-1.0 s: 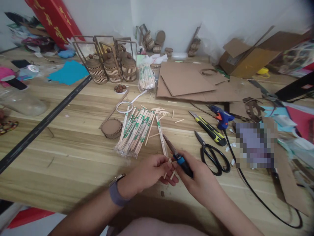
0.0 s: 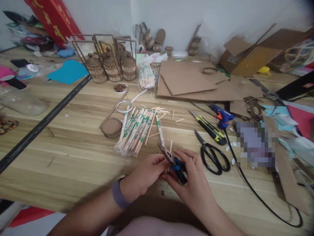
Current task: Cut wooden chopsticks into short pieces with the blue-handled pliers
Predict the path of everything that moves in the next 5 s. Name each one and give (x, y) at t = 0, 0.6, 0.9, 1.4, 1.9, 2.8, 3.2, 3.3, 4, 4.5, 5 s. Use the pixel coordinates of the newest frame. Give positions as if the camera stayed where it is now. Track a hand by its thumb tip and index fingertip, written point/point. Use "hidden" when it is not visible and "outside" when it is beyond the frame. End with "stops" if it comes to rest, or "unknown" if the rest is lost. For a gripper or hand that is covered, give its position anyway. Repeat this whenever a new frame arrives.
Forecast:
blue-handled pliers: (176, 166) (200, 176) (204, 186) (191, 178) (189, 177) (189, 176) (189, 177) (189, 177) (189, 178) (200, 166) (182, 163)
partly cut wooden chopstick: (171, 151) (172, 153) (177, 159) (180, 165) (180, 165) (180, 164) (178, 165) (178, 165) (180, 165) (172, 149) (175, 165)
bunch of short wooden pieces: (166, 168) (168, 160) (172, 164) (175, 170) (175, 169) (174, 169) (175, 168) (175, 168) (176, 169) (167, 154) (170, 160)
left hand: (177, 158)/(176, 169) (177, 160)/(174, 168) (180, 167)/(178, 173) (185, 173)/(181, 182) (186, 173)/(182, 184) (182, 170)/(181, 182) (183, 168)/(182, 180) (183, 168)/(182, 180) (183, 169)/(183, 183) (172, 156)/(174, 166) unknown
right hand: (167, 171)/(172, 152) (193, 181)/(187, 176) (203, 187)/(192, 189) (188, 179)/(179, 181) (187, 181)/(177, 178) (185, 188)/(179, 181) (188, 191)/(177, 178) (188, 191)/(177, 177) (188, 193)/(180, 183) (189, 170)/(188, 169) (184, 166)/(178, 163)

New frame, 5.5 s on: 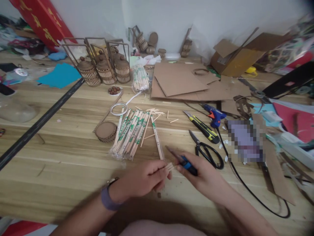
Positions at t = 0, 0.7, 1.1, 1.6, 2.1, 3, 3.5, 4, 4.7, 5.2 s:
blue-handled pliers: (185, 163) (178, 164) (179, 163) (187, 155) (186, 155) (185, 161) (190, 161) (186, 163) (195, 161) (199, 160)
bunch of short wooden pieces: (168, 168) (166, 164) (165, 165) (158, 154) (152, 145) (154, 149) stops
long unwrapped wooden chopstick: (146, 130) (146, 130) (146, 130) (146, 130) (146, 130) (146, 130) (146, 130) (146, 128) (189, 150) (195, 146)
left hand: (171, 167)/(167, 179) (174, 164)/(174, 171) (176, 166)/(172, 173) (160, 153)/(159, 164) (148, 147)/(148, 151) (138, 143)/(139, 143) (138, 143)/(137, 145) (140, 144)/(140, 145) (181, 174)/(176, 181) (189, 171)/(184, 189)
right hand: (177, 164)/(180, 169) (170, 169)/(169, 163) (170, 166)/(171, 164) (180, 158)/(180, 157) (181, 157)/(179, 156) (181, 162)/(176, 158) (183, 160)/(180, 159) (182, 164)/(178, 162) (185, 162)/(181, 157) (187, 160)/(187, 157)

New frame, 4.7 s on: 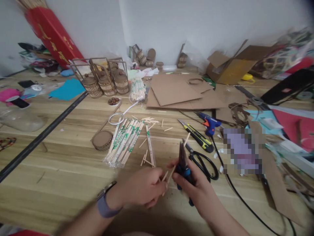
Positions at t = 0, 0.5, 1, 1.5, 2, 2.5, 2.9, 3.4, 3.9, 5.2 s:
blue-handled pliers: (184, 170) (188, 170) (179, 175) (183, 175) (186, 170) (185, 171) (179, 176) (173, 186) (177, 182) (173, 187)
long unwrapped wooden chopstick: (178, 159) (185, 155) (161, 148) (162, 145) (180, 154) (162, 147) (160, 150) (160, 146) (156, 142) (168, 166)
left hand: (169, 184)/(165, 192) (178, 181)/(174, 200) (170, 165)/(170, 176) (171, 167)/(177, 174) (180, 182)/(184, 196) (169, 164)/(167, 176) (169, 162)/(171, 173) (170, 167)/(172, 174) (164, 165)/(166, 172) (167, 184)/(171, 201)
right hand: (173, 171)/(171, 167) (176, 169)/(177, 166) (167, 177)/(169, 165) (168, 177)/(170, 167) (172, 169)/(176, 163) (167, 175)/(174, 163) (167, 176)/(170, 163) (170, 179)/(164, 185) (179, 198)/(167, 182) (179, 210)/(168, 200)

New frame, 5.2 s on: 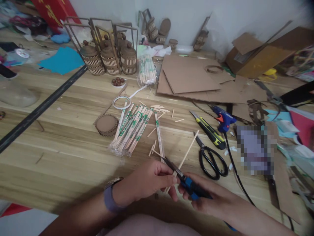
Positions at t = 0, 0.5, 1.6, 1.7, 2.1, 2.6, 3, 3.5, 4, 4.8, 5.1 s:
blue-handled pliers: (186, 183) (186, 183) (186, 180) (186, 181) (186, 180) (185, 180) (185, 179) (183, 179) (199, 169) (178, 161) (175, 162)
long unwrapped wooden chopstick: (183, 161) (183, 161) (182, 161) (182, 161) (185, 158) (183, 159) (183, 160) (184, 158) (187, 153) (191, 158) (196, 159)
left hand: (184, 181)/(184, 196) (184, 180)/(185, 197) (178, 176)/(178, 194) (178, 175)/(177, 192) (176, 173)/(177, 186) (178, 171)/(178, 185) (177, 174)/(177, 188) (176, 171)/(176, 185) (167, 163)/(165, 173) (160, 166)/(161, 171) (158, 168)/(160, 171)
right hand: (194, 208)/(181, 195) (195, 207)/(177, 194) (192, 205)/(176, 190) (191, 204)/(177, 189) (187, 196)/(178, 188) (188, 200)/(172, 179) (189, 200)/(175, 184) (183, 192)/(177, 188) (190, 167)/(185, 158) (176, 162)/(176, 162) (175, 161)/(175, 163)

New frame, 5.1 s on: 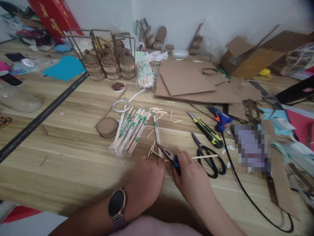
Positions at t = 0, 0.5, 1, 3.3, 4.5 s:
blue-handled pliers: (174, 161) (193, 167) (175, 171) hidden (185, 181)
long unwrapped wooden chopstick: (194, 158) (193, 159) (183, 157) (179, 163) (180, 164)
left hand: (158, 168)/(160, 171) (169, 154)/(167, 166) (175, 171)/(171, 182) (178, 176)/(174, 185) (179, 177)/(174, 188)
right hand: (174, 161)/(174, 163) (182, 165)/(178, 165) (175, 177)/(161, 150) unknown

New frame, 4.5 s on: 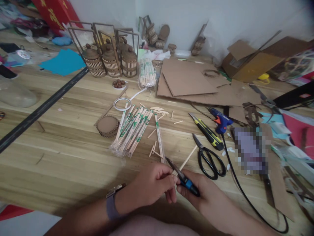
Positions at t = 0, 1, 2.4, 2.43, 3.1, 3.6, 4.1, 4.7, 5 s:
blue-handled pliers: (187, 183) (185, 181) (179, 163) (179, 163) (194, 170) (178, 173) (179, 169) (175, 168) (201, 181)
long unwrapped wooden chopstick: (183, 166) (180, 165) (179, 160) (179, 160) (196, 161) (170, 177) (168, 155) (169, 153) (170, 157)
left hand: (181, 178)/(176, 189) (177, 174)/(176, 184) (160, 164)/(161, 169) (160, 164)/(161, 169) (172, 159)/(168, 173) (181, 172)/(173, 184) (174, 157)/(171, 167) (175, 157)/(175, 167) (173, 160)/(170, 172)
right hand: (176, 186)/(172, 189) (178, 190)/(172, 194) (174, 162)/(175, 163) (174, 162)/(175, 163) (181, 169)/(180, 172) (176, 176)/(163, 153) (166, 171)/(172, 148) (165, 172)/(170, 150) (188, 181)/(186, 183)

